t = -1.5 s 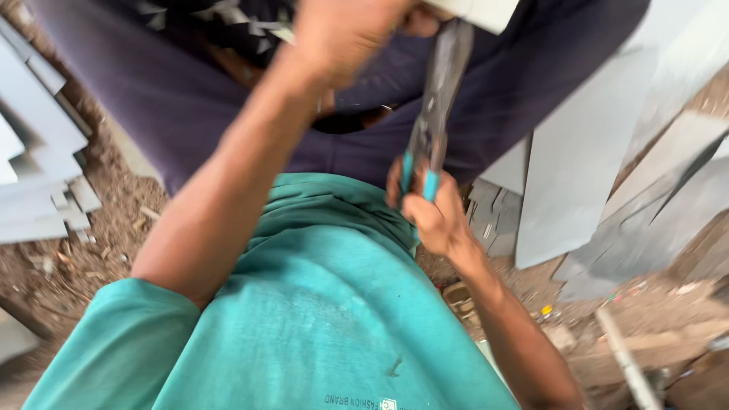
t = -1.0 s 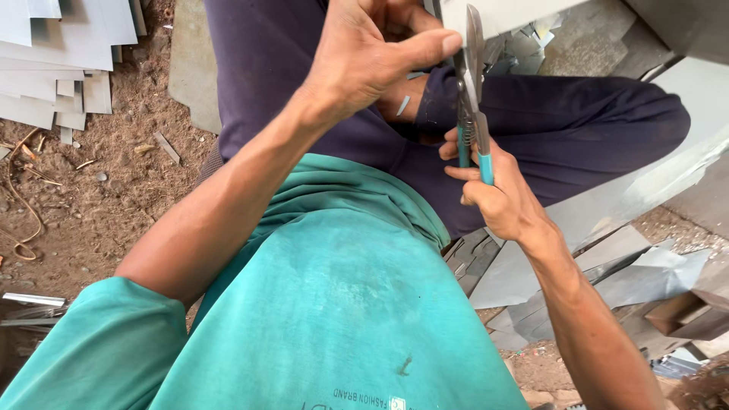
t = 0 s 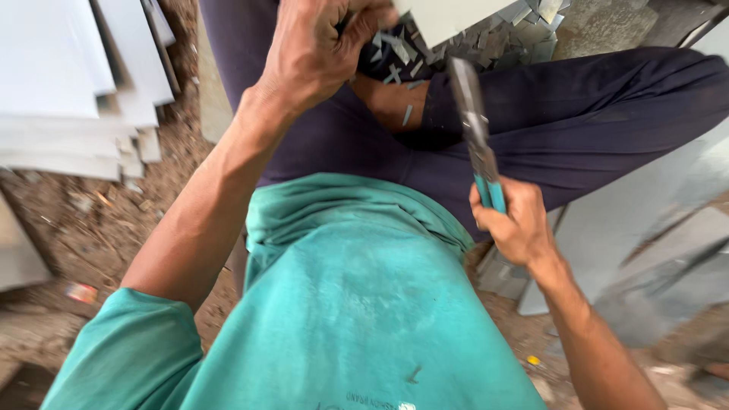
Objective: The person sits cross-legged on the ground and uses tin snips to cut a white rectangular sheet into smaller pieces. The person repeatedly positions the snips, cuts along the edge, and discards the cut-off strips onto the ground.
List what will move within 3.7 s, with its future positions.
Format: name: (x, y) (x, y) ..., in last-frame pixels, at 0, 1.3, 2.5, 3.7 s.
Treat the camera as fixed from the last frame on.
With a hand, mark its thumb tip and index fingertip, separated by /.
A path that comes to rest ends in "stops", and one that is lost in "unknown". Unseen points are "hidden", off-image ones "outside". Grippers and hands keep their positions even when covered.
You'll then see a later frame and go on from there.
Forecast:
tin snips with teal handles: (478, 142) (506, 126) (465, 183) (505, 134)
white rectangular metal sheet: (450, 16) outside (533, 7) (662, 124)
left hand: (389, 23)/(377, 11) (565, 55)/(554, 65) (507, 148)/(508, 139) outside
right hand: (480, 203)/(475, 202) (455, 167)/(450, 154) (463, 189)/(469, 178) (480, 182)/(474, 174)

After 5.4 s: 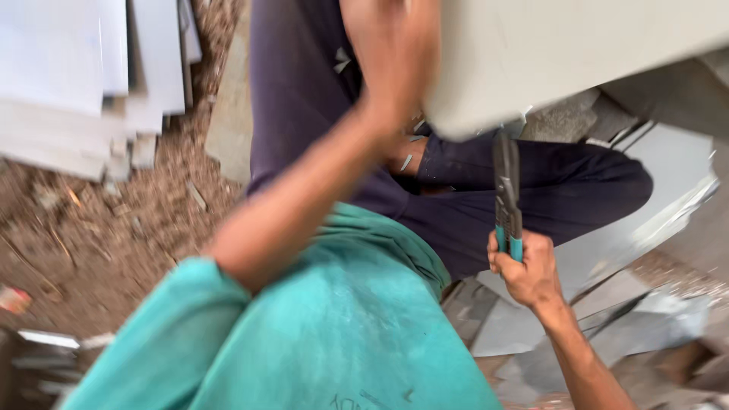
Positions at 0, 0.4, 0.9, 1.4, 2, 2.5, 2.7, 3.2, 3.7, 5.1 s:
tin snips with teal handles: (508, 199) (500, 200) (497, 163) (508, 196) (514, 198) (513, 192) (489, 201) (458, 140) (459, 139) (513, 215)
white rectangular metal sheet: (547, 51) (602, 113) (601, 136) (518, 110) (428, 24) (530, 108) (564, 136) (509, 66) (508, 64) (537, 86)
left hand: outside (498, 68)/(494, 73) (492, 78)/(489, 84) (510, 44)/(515, 57) (546, 130)/(545, 137) unknown
right hand: (500, 252)/(491, 249) (488, 255)/(475, 228) (487, 224)/(478, 213) (489, 255)/(478, 230) (477, 250)/(472, 229) (473, 238)/(466, 226) (459, 255)/(448, 231) (456, 226)/(439, 169) (457, 214)/(445, 190) (467, 252)/(471, 208)

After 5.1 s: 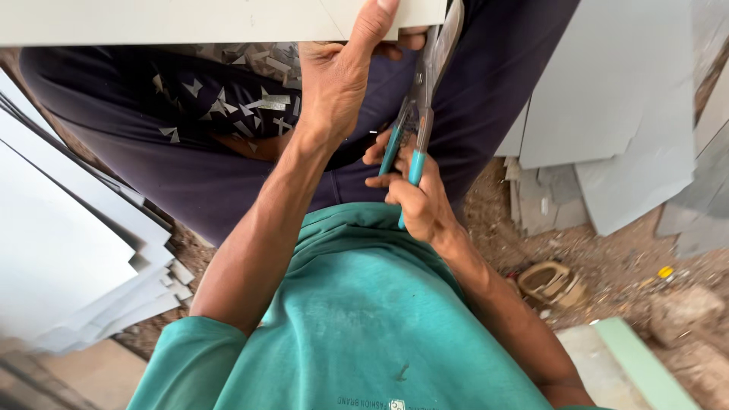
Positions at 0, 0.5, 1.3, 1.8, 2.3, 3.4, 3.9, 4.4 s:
tin snips with teal handles: (419, 108) (426, 95) (450, 142) (445, 141) (384, 110) (296, 94) (366, 97) (372, 89)
white rectangular metal sheet: (228, 20) (230, 22) (295, 31) (309, 2) hidden outside (194, 59) (205, 60)
left hand: (383, 13)/(400, 14) (383, 10)/(397, 13) (396, 60)/(385, 64) (411, 29)/(411, 5) unknown
right hand: (395, 188)/(375, 139) (408, 165)/(404, 157) (453, 206)/(443, 200) (448, 199)/(438, 194) (405, 178)/(391, 172) (333, 153)/(334, 151) (364, 188)/(345, 137) (368, 171)/(356, 152)

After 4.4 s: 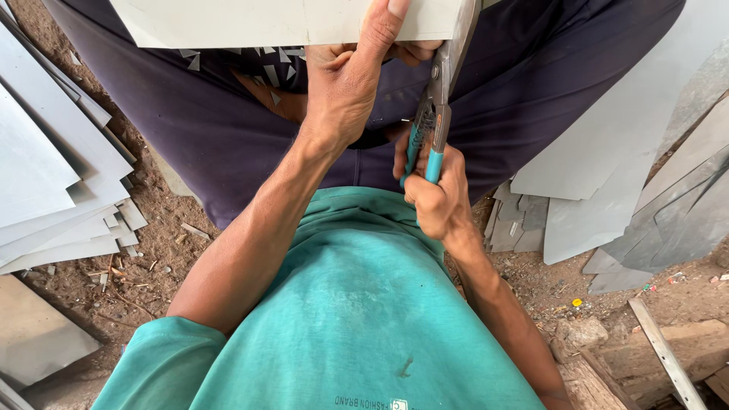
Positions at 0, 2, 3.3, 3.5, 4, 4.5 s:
tin snips with teal handles: (437, 100) (391, 137) (399, 135) (342, 96) (366, 72) (414, 158)
white rectangular metal sheet: (279, 22) (222, 25) outside outside outside outside
left hand: (393, 22)/(415, 29) (174, 48)/(187, 62) (149, 26)/(173, 37) (223, 41)/(223, 31) (243, 38)/(213, 13) (541, 111)/(526, 10)
right hand: (413, 183)/(398, 158) (416, 210)/(386, 166) (423, 208)/(405, 171) (370, 184)/(354, 148) (387, 146)/(392, 145) (417, 206)/(414, 204)

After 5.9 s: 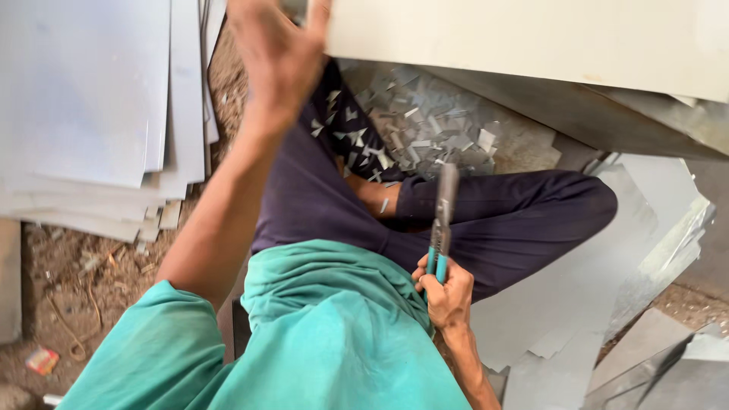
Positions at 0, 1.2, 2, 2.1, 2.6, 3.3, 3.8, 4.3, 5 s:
tin snips with teal handles: (441, 225) (394, 192) (435, 201) (435, 202) (438, 208) (439, 207) (443, 201) (402, 223) (408, 157)
white rectangular metal sheet: (524, 40) hidden (361, 123) (361, 123) (355, 114) (367, 115) (364, 125) (359, 113) (395, 85)
right hand: (427, 275)/(420, 266) (396, 234)/(394, 230) (407, 251)/(403, 223) (407, 252)/(398, 234) (435, 258)/(433, 257) (403, 247)/(397, 227) (411, 241)/(402, 232) (405, 271)/(391, 244) (431, 201)/(429, 200)

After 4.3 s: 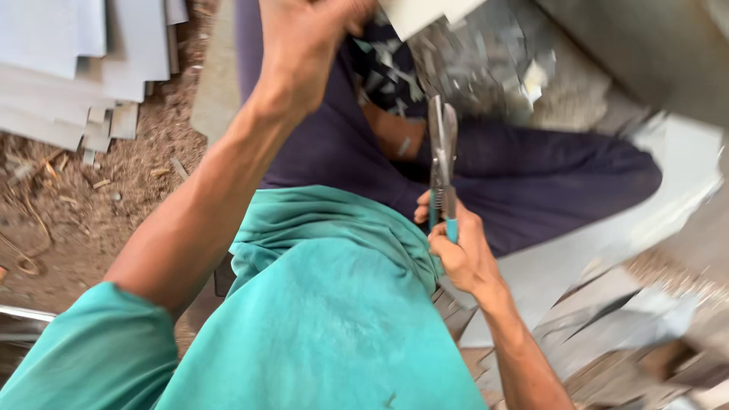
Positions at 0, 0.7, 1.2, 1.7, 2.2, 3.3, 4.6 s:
tin snips with teal handles: (442, 177) (480, 98) (497, 190) (481, 185) (441, 184) (445, 174) (486, 59)
white rectangular metal sheet: (427, 14) outside (464, 30) (464, 30) (547, 42) hidden outside
small white metal strip: hidden (415, 19) (437, 47) (443, 55) hidden hidden hidden
left hand: outside (412, 48)/outside (433, 69)/(421, 61) (437, 77)/(429, 82) outside unknown
right hand: (437, 236)/(422, 196) (498, 170)/(492, 164) (483, 251)/(475, 232) (475, 244)/(465, 229) (439, 242)/(428, 205) (440, 223)/(439, 218) (513, 122)/(514, 129)

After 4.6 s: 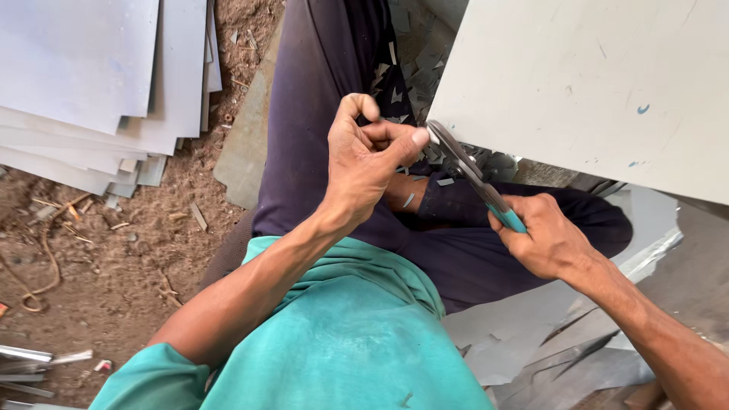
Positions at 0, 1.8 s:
tin snips with teal handles: (476, 180) (468, 220)
white rectangular metal sheet: (592, 85) (536, 166)
left hand: (412, 135)/(377, 121) (463, 93)/(445, 113)
right hand: (500, 228)/(500, 232) (475, 271)/(467, 264)

